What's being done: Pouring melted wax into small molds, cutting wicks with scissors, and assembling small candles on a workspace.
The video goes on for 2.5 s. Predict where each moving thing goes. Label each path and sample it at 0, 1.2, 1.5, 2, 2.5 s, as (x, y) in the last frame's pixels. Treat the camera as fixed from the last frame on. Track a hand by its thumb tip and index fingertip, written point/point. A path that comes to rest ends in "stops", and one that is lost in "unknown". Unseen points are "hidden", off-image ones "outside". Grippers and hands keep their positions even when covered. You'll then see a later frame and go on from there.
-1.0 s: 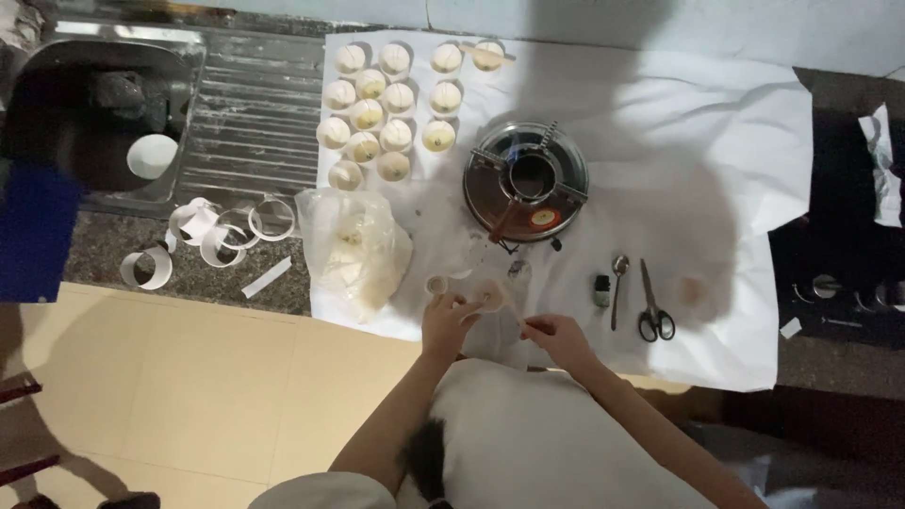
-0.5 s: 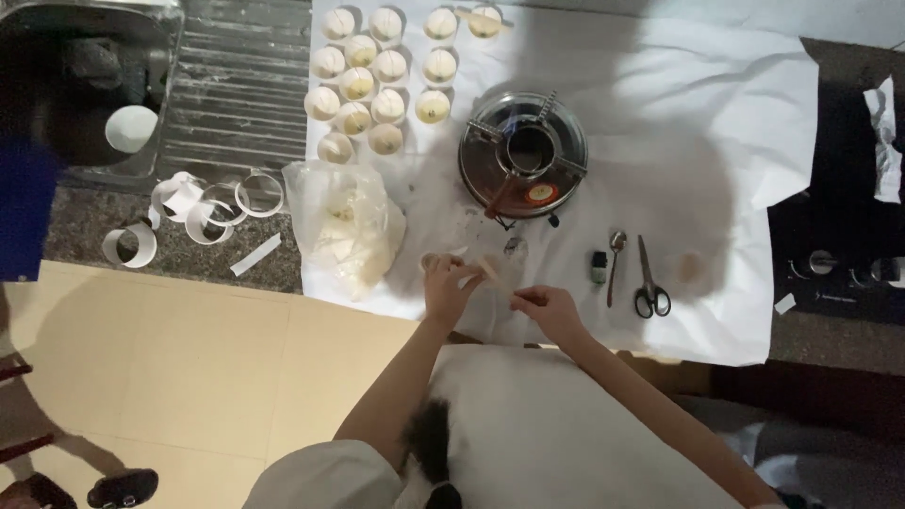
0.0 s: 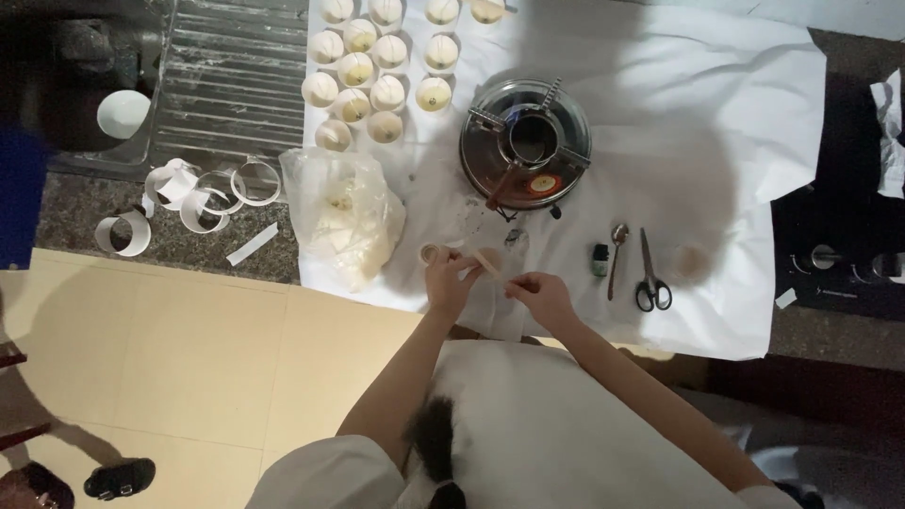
left hand: (482, 266)/(478, 263) (487, 267)/(482, 263) (477, 265)/(472, 255) (472, 257)/(470, 244) (469, 258)/(465, 249)

